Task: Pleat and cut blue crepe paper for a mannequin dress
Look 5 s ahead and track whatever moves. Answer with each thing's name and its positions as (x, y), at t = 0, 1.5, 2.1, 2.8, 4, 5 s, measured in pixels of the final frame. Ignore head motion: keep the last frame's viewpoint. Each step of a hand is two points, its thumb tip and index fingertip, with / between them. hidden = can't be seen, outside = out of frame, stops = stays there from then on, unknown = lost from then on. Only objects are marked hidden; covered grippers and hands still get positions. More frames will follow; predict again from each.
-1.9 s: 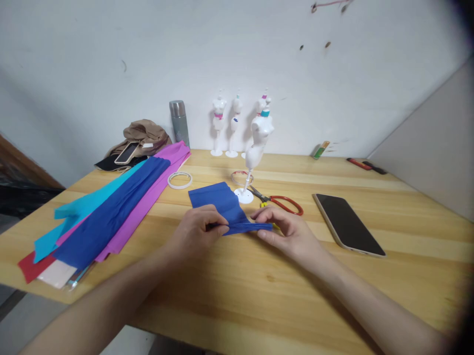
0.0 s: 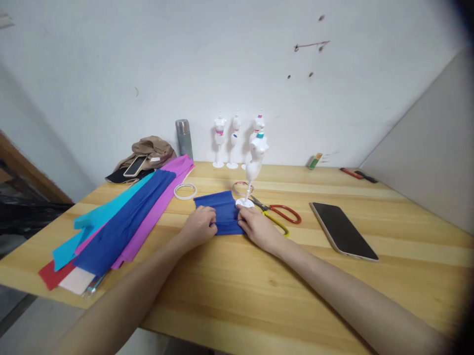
small blue crepe paper piece: (222, 213) (228, 208) (227, 208) (227, 207) (228, 208) (227, 200)
left hand: (209, 224)/(212, 226) (213, 208)/(212, 211) (212, 207)/(211, 212) (211, 206)/(210, 206) (216, 207)/(211, 209) (212, 207)/(207, 207)
right hand: (240, 221)/(239, 224) (251, 205)/(253, 207) (252, 204)/(254, 206) (252, 204)/(255, 201) (252, 204)/(259, 205) (257, 203)/(263, 203)

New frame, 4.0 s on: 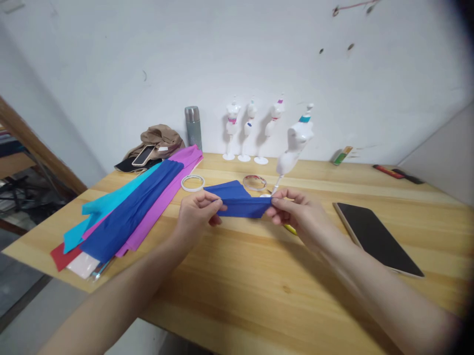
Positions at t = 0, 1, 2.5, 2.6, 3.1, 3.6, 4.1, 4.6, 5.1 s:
left hand: (225, 200)/(219, 203) (220, 200)/(215, 200) (216, 199)/(219, 194) (216, 199)/(220, 196) (215, 198)/(219, 198) (213, 198)/(213, 198) (218, 199)/(213, 198) stops
right hand: (267, 200)/(275, 201) (274, 198)/(280, 200) (275, 197)/(281, 196) (275, 197)/(278, 193) (275, 198)/(272, 192) (270, 198)/(270, 198) (270, 201)/(277, 202) (270, 202)/(277, 202) (272, 200)/(273, 197)

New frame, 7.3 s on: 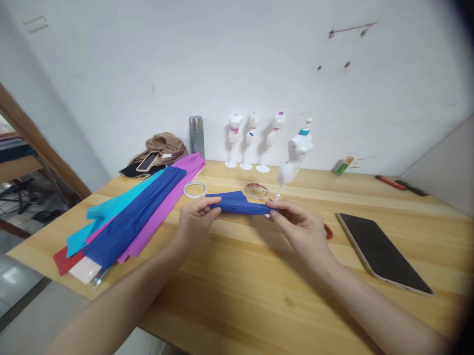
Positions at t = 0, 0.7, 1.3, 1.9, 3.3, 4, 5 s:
left hand: (219, 209)/(221, 202) (217, 208)/(222, 207) (221, 208)/(219, 207) (220, 209)/(219, 207) (221, 209)/(219, 208) (218, 207)/(218, 199) (215, 216)/(221, 216)
right hand: (270, 212)/(266, 206) (269, 210)/(268, 211) (268, 213)/(274, 216) (267, 213)/(264, 208) (267, 213)/(264, 211) (268, 213)/(265, 213) (268, 217)/(266, 217)

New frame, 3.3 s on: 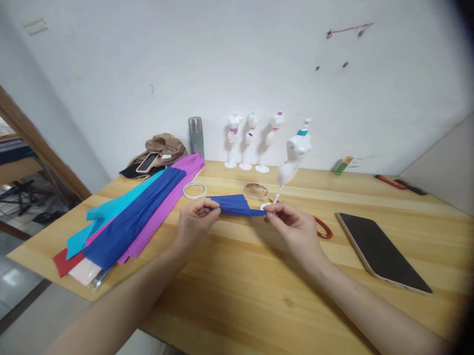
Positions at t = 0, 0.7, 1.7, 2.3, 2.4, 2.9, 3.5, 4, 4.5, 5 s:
left hand: (221, 210)/(218, 208) (217, 207)/(217, 200) (215, 217)/(221, 217) (214, 223)/(224, 223) (212, 225)/(223, 226) (230, 226)/(229, 225) (227, 222)/(229, 228) (229, 225)/(232, 228) (222, 223)/(228, 224) (220, 212)/(222, 211)
right hand: (267, 214)/(264, 212) (268, 214)/(265, 213) (267, 218)/(266, 217) (264, 216)/(264, 211) (263, 216)/(262, 212) (260, 216)/(259, 213) (252, 229)/(250, 209) (253, 226)/(257, 225) (254, 222)/(263, 226) (261, 214)/(265, 215)

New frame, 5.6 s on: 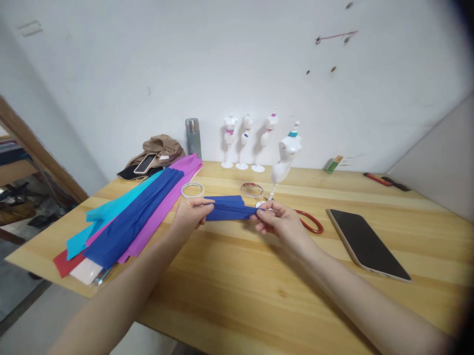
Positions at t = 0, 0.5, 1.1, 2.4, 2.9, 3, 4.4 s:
right hand: (254, 210)/(260, 212) (259, 207)/(261, 207) (264, 207)/(269, 208) (262, 208)/(260, 200) (263, 207)/(261, 204) stops

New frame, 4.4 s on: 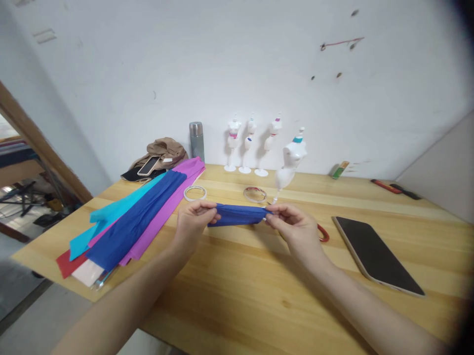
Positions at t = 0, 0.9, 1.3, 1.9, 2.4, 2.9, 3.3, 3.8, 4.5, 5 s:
right hand: (265, 215)/(266, 211) (266, 214)/(262, 212) (265, 213)/(263, 213) (263, 214)/(267, 217) (265, 216)/(272, 220) (266, 217)/(274, 220) (267, 214)/(265, 209) (267, 214)/(265, 211) (266, 216)/(271, 218) (266, 215)/(274, 219)

